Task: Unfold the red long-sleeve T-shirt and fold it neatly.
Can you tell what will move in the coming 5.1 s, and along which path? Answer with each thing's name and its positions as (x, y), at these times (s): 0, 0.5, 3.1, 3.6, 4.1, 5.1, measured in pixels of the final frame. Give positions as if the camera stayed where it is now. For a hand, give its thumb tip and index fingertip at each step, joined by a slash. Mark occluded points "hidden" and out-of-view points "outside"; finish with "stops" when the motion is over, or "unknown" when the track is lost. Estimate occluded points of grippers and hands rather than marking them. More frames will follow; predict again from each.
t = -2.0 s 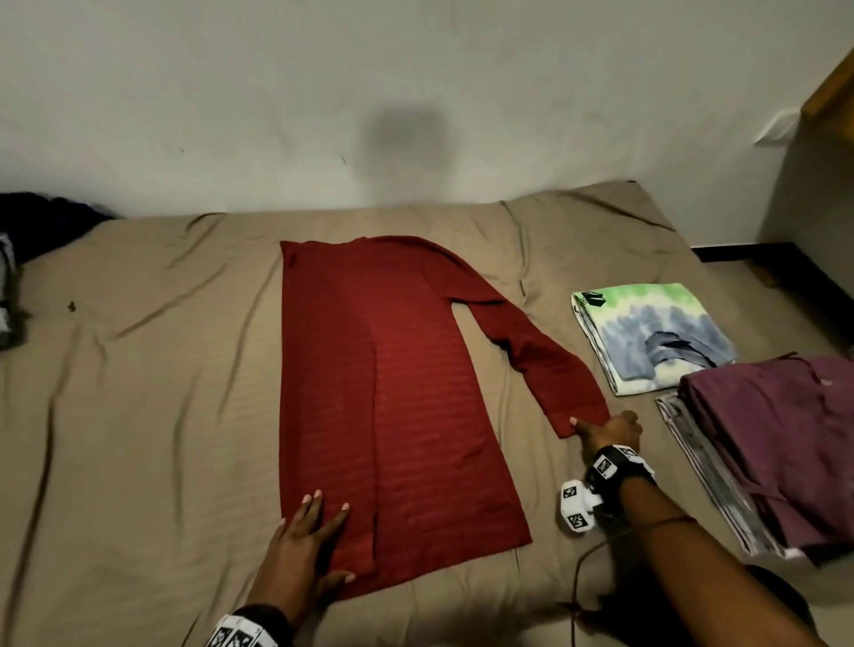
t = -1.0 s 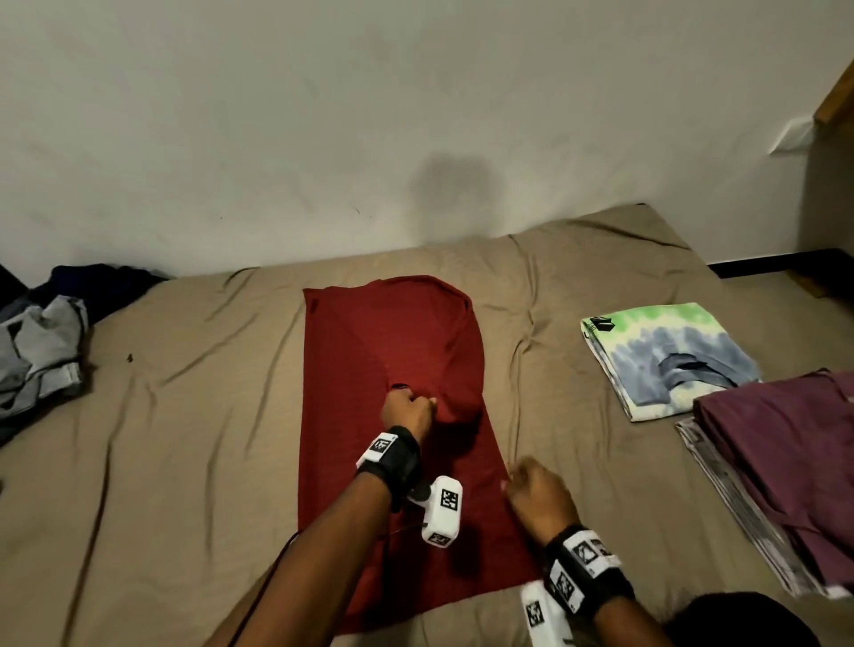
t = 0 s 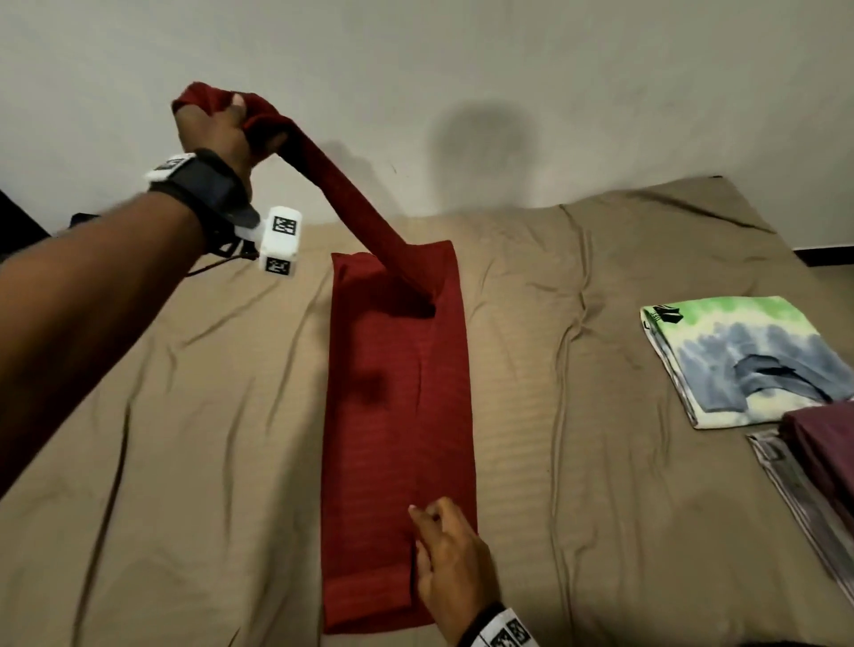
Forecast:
left hand: (242, 111)/(236, 112) (204, 112)/(207, 111) unknown
right hand: (418, 563)/(402, 517) (431, 573)/(435, 560) unknown

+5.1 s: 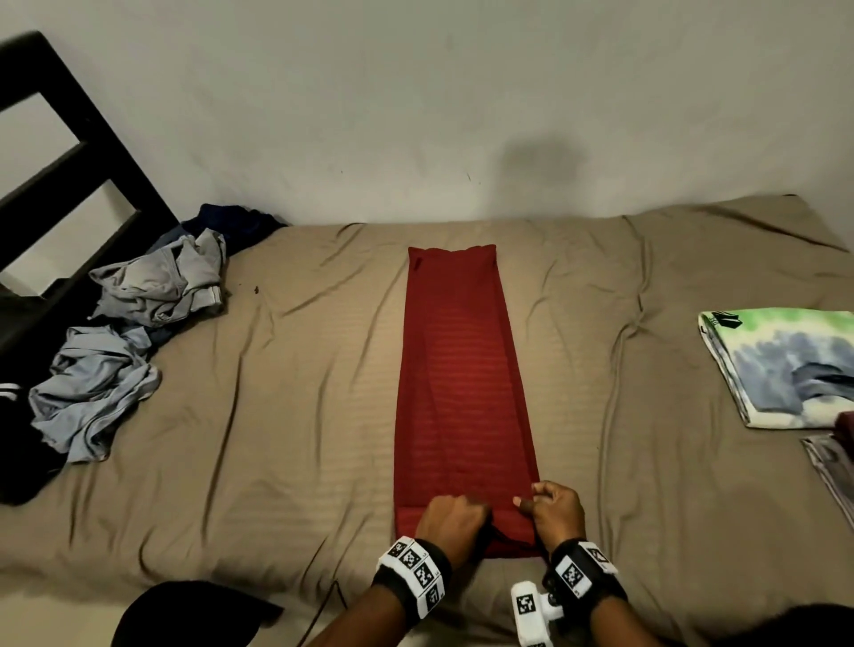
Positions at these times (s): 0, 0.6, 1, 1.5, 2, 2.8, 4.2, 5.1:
red long-sleeve T-shirt: (462, 394) (462, 393) (460, 390) (461, 388) (460, 386) (455, 439) (455, 446) (454, 509)
left hand: (479, 563)/(467, 548) (371, 502)/(399, 447) (399, 496)/(416, 447) (423, 535)/(430, 461) (414, 516)/(432, 482) (415, 453)/(410, 470) (464, 591)/(443, 520) (355, 519)/(371, 509)
right hand: (510, 508)/(524, 502) (534, 519)/(536, 450) (528, 501)/(503, 451) (524, 472)/(512, 458) (540, 500)/(506, 478) (507, 452)/(499, 453) (463, 594)/(473, 522) (563, 508)/(543, 496)

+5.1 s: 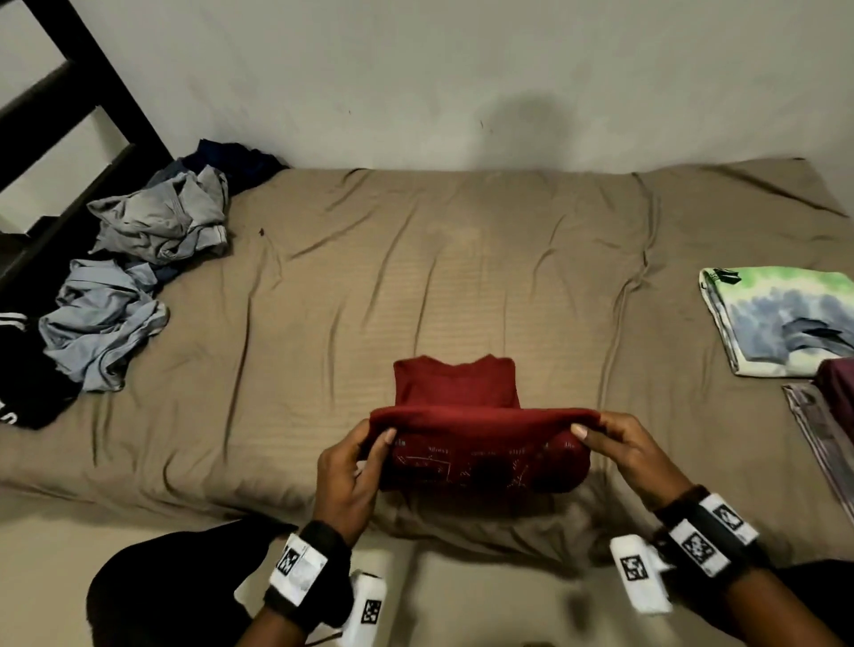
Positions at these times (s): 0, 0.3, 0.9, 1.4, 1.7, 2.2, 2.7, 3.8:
red long-sleeve T-shirt: (474, 430) (455, 438) (461, 438) (463, 446) (461, 451) (462, 448) (479, 426) (495, 419)
left hand: (385, 432)/(398, 426) (392, 388)/(403, 412) (391, 407)/(402, 436) (397, 439)/(402, 459) (389, 452)/(370, 457) (390, 506)/(421, 447) (405, 369)/(406, 364) (437, 405)/(437, 413)
right hand: (573, 430)/(554, 421) (518, 385)/(513, 406) (527, 434)/(522, 442) (537, 460)/(537, 456) (530, 459)/(547, 452) (548, 508)/(515, 447) (549, 351)/(533, 357) (545, 415)/(535, 398)

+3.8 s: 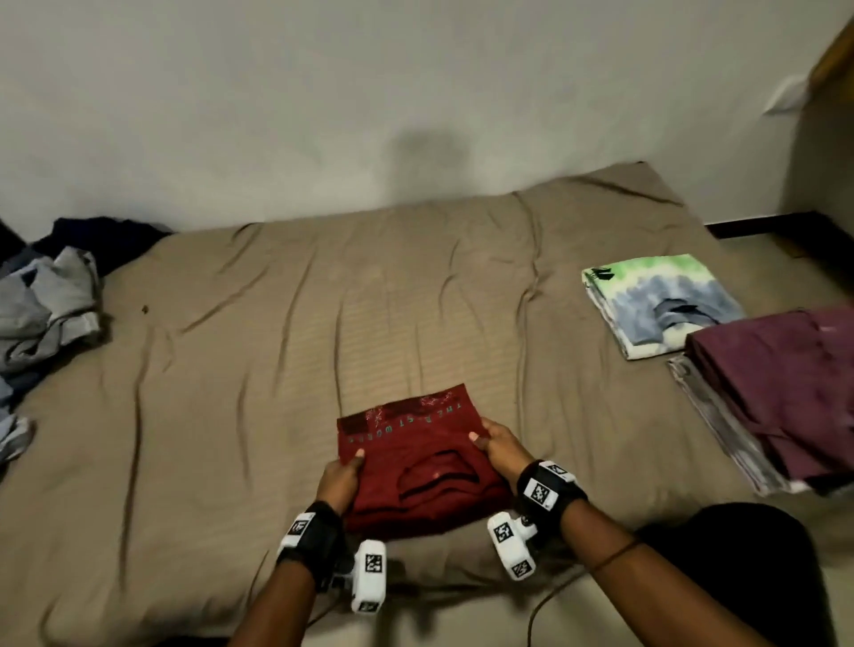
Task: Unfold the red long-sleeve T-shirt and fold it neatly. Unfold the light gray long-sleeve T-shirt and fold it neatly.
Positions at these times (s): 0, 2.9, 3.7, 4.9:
red long-sleeve T-shirt: (418, 460) hidden (662, 290) (662, 290)
light gray long-sleeve T-shirt: (12, 430) outside (357, 479) (351, 457)
left hand: (362, 457)/(366, 464) (211, 526)/(216, 523) (315, 535)/(321, 525) (203, 412)/(187, 406)
right hand: (469, 440)/(457, 425) (208, 465)/(185, 439) (559, 421)/(551, 428) (472, 404)/(462, 425)

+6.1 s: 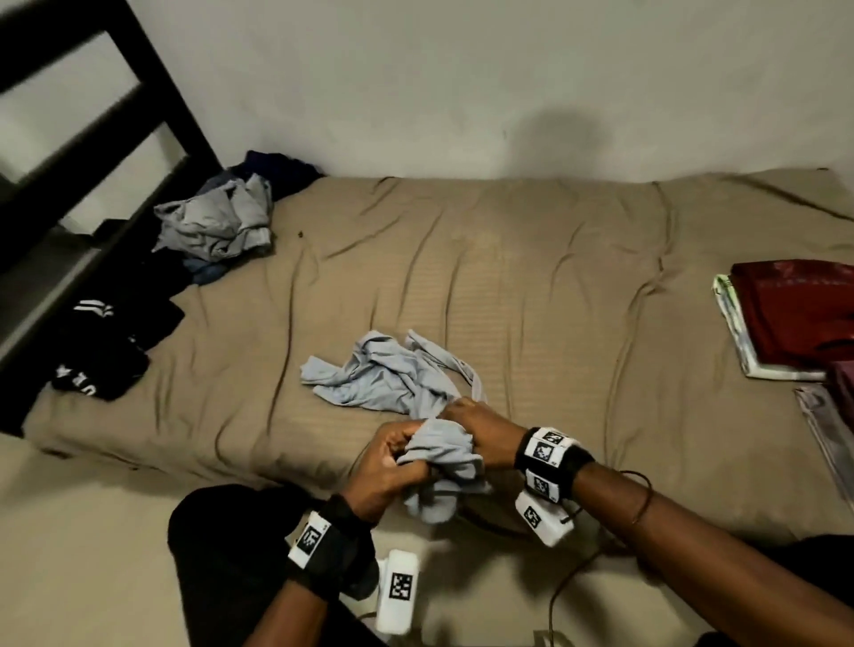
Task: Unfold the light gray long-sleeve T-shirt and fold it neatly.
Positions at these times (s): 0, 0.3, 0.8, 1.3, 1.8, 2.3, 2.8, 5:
light gray long-sleeve T-shirt: (407, 400) (391, 404) (452, 225) (535, 181) (506, 283) (491, 319) (484, 354) hidden
left hand: (435, 462)/(457, 439) (360, 400)/(369, 370) (263, 80)/(279, 80) outside/(244, 14) (262, 116)/(238, 136) (392, 183)/(377, 172) (368, 400)/(332, 396) unknown
right hand: (442, 452)/(440, 436) (480, 382)/(490, 393) (709, 15)/(751, 52) outside outside/(841, 87) (610, 197)/(585, 179) (545, 403)/(552, 362) unknown

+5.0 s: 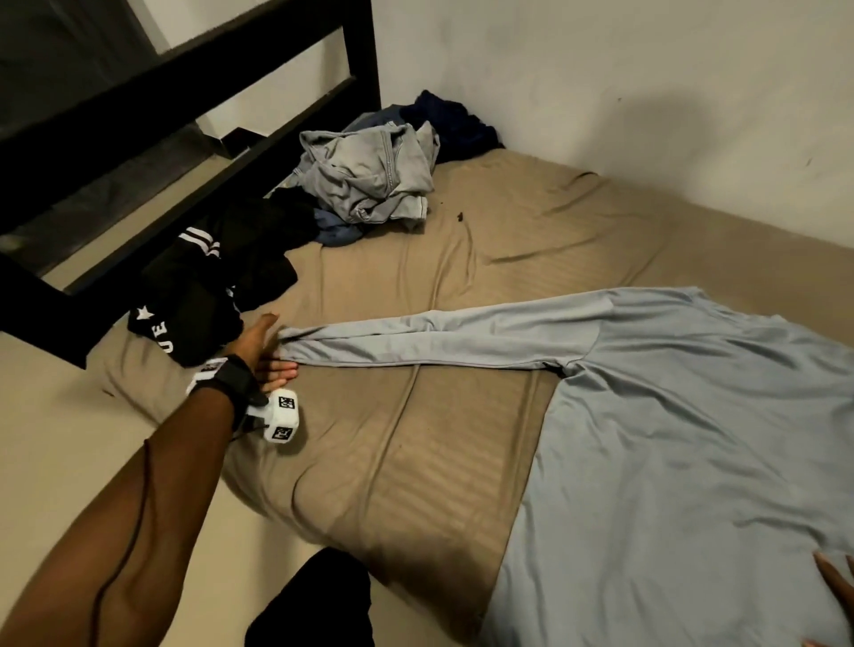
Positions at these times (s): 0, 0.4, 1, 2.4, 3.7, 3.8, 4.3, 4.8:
light gray long-sleeve T-shirt: hidden hidden (710, 493) (766, 546) (737, 591) (739, 589) (722, 552) (788, 599)

